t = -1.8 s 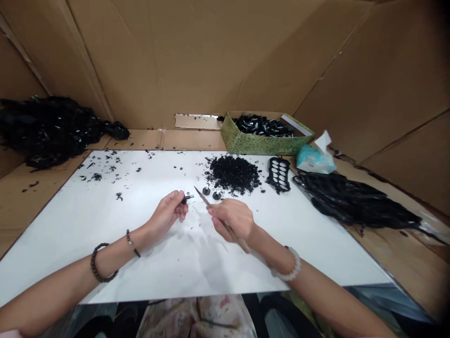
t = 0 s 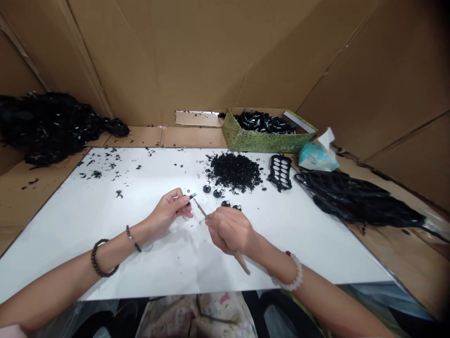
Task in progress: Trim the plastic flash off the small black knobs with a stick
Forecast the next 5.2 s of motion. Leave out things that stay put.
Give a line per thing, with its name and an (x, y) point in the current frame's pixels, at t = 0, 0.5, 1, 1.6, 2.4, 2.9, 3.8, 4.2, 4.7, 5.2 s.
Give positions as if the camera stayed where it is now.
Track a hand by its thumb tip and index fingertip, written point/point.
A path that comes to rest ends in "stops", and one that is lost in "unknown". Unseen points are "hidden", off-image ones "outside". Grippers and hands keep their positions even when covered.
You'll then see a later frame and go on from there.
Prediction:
wooden stick trimming tool: (221, 235) (217, 227) (230, 230) (229, 237) (231, 210) (215, 202) (220, 203) (238, 181) (213, 219) (216, 223)
small black knob with metal stud: (190, 198) (195, 210) (192, 204) (191, 205) (198, 210) (196, 211) (197, 212) (189, 199) (181, 195) (182, 195)
left hand: (190, 197)/(181, 204) (197, 207)/(185, 211) (193, 199)/(185, 207) (193, 198)/(185, 207) (201, 218)/(193, 207) (200, 216)/(194, 207) (202, 221)/(196, 209) (186, 192)/(190, 204) (179, 187)/(182, 201) (179, 186)/(184, 203)
right hand: (213, 224)/(208, 230) (212, 221)/(206, 221) (225, 225)/(218, 227) (224, 228)/(220, 235) (224, 207)/(217, 201) (201, 215)/(202, 208) (210, 209)/(210, 214) (225, 185)/(221, 179) (209, 217)/(201, 216) (214, 219)/(206, 223)

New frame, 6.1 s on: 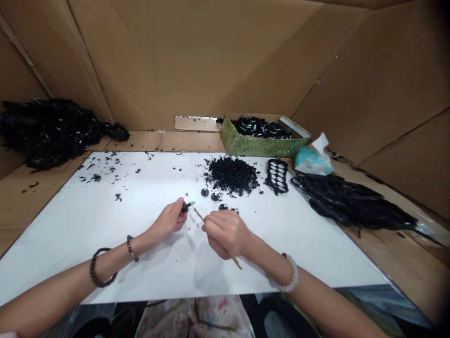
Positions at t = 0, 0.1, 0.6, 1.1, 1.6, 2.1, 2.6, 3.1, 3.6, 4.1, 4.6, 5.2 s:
wooden stick trimming tool: (217, 238) (215, 238) (214, 199) (208, 209) (212, 209) (212, 207) (214, 199) (226, 200) (234, 182) (248, 169) (225, 194) (213, 200)
small black knob with metal stud: (186, 207) (189, 209) (189, 215) (189, 219) (190, 218) (191, 217) (196, 208) (192, 204) (191, 203) (195, 206) stops
left hand: (185, 196)/(182, 216) (187, 201)/(183, 218) (189, 203)/(186, 223) (192, 206)/(184, 228) (191, 206)/(186, 226) (191, 205)/(190, 228) (195, 208)/(192, 210) (192, 205)/(185, 206) (193, 205)/(186, 207) (194, 208)/(189, 209) (196, 212)/(194, 207) (197, 211)/(195, 209)
right hand: (212, 228)/(211, 238) (211, 228)/(210, 237) (211, 206)/(198, 205) (202, 221)/(192, 222) (199, 223)/(195, 218) (200, 218)/(202, 219) (204, 208)/(208, 211) (208, 202)/(214, 205) (226, 188)/(231, 193) (249, 174)/(259, 180) (209, 200)/(209, 201) (203, 211)/(199, 208)

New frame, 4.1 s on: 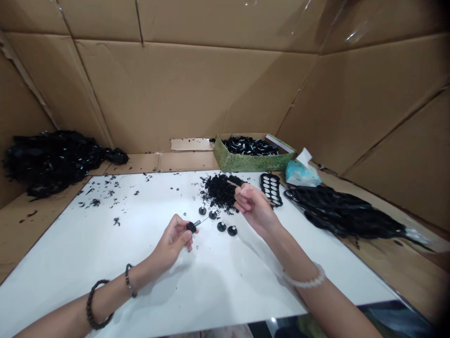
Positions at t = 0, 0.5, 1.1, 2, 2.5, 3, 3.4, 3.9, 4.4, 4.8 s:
wooden stick trimming tool: (238, 187) (220, 212) (210, 219) (233, 206) (255, 196) (218, 216) (211, 221) (211, 226) (211, 224) (217, 220)
left hand: (191, 228)/(187, 230) (194, 232)/(192, 227) (195, 231)/(193, 228) (193, 231)/(192, 230) (191, 229)/(192, 227) (191, 225)/(190, 236) (188, 222)/(188, 233) (195, 231)/(196, 231) (198, 235)/(192, 231) (192, 229)/(185, 229)
right hand: (240, 192)/(249, 197) (205, 219)/(206, 220) (201, 231)/(196, 228) (220, 206)/(225, 213) (238, 192)/(245, 201) (205, 226)/(200, 225) (202, 229)/(194, 226) (201, 236)/(201, 238) (199, 234)/(200, 236) (206, 216)/(207, 222)

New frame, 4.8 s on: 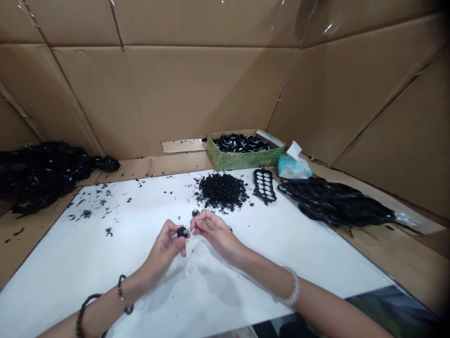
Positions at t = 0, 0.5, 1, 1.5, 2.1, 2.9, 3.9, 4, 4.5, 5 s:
wooden stick trimming tool: (207, 223) (218, 210) (220, 204) (200, 231) (202, 231) (208, 224) (246, 177) (243, 178) (240, 181) (246, 178)
right hand: (196, 221)/(198, 226) (208, 209)/(211, 215) (210, 204)/(215, 209) (187, 236)/(188, 229) (188, 237)/(195, 246) (199, 225)/(206, 235) (229, 181)/(226, 182) (229, 181)/(223, 180) (229, 184)/(222, 175) (227, 183)/(224, 182)

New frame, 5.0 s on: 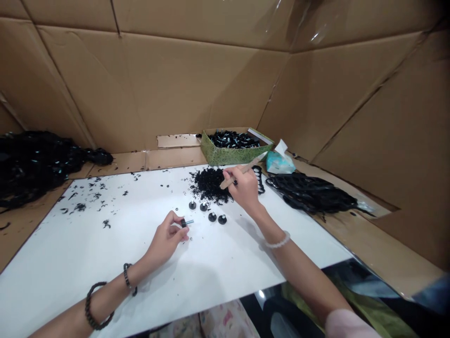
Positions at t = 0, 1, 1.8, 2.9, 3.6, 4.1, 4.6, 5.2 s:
wooden stick trimming tool: (243, 170) (229, 184) (210, 197) (220, 252) (220, 255) (220, 253) (215, 250) (212, 221)
small black knob with metal stud: (203, 207) (203, 207) (195, 209) (180, 221) (180, 223) (181, 223) (187, 226) (178, 221)
left hand: (188, 226)/(180, 226) (187, 222)/(184, 225) (184, 219)/(185, 217) (180, 215)/(175, 226) (180, 215)/(177, 227) (181, 216)/(175, 228) (187, 225)/(178, 231) (176, 212)/(180, 227)
right hand: (225, 175)/(222, 174) (217, 185)/(220, 192) (198, 207)/(197, 208) (206, 250)/(196, 239) (199, 246)/(195, 241) (199, 243)/(195, 241) (193, 237)/(196, 240) (201, 214)/(193, 211)

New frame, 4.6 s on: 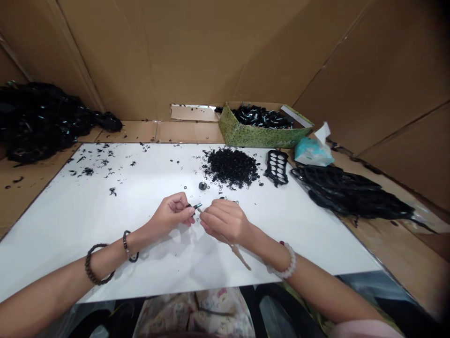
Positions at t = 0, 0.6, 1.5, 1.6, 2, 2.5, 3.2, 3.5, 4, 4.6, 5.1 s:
wooden stick trimming tool: (224, 238) (225, 207) (213, 204) (212, 204) (217, 213) (217, 220) (242, 221) (239, 186) (219, 206) (220, 201) (227, 225)
small black knob with metal stud: (195, 207) (185, 201) (190, 205) (191, 206) (192, 214) (191, 222) (199, 229) (194, 203) (194, 203) (193, 201) (190, 195)
left hand: (195, 206)/(185, 211) (185, 192)/(187, 208) (191, 198)/(187, 209) (191, 198)/(186, 209) (191, 211)/(193, 210) (190, 222)/(192, 220) (201, 235)/(201, 226) (195, 204)/(190, 205) (194, 202)/(192, 196) (196, 205)/(193, 199) (192, 196)/(188, 194)
right hand: (201, 221)/(203, 224) (213, 198)/(203, 193) (195, 208)/(196, 204) (194, 209)/(196, 204) (201, 215)/(197, 215) (200, 223)/(197, 227) (215, 227)/(212, 228) (221, 182)/(220, 190) (203, 205)/(199, 200) (200, 202)/(198, 203) (214, 218)/(205, 209)

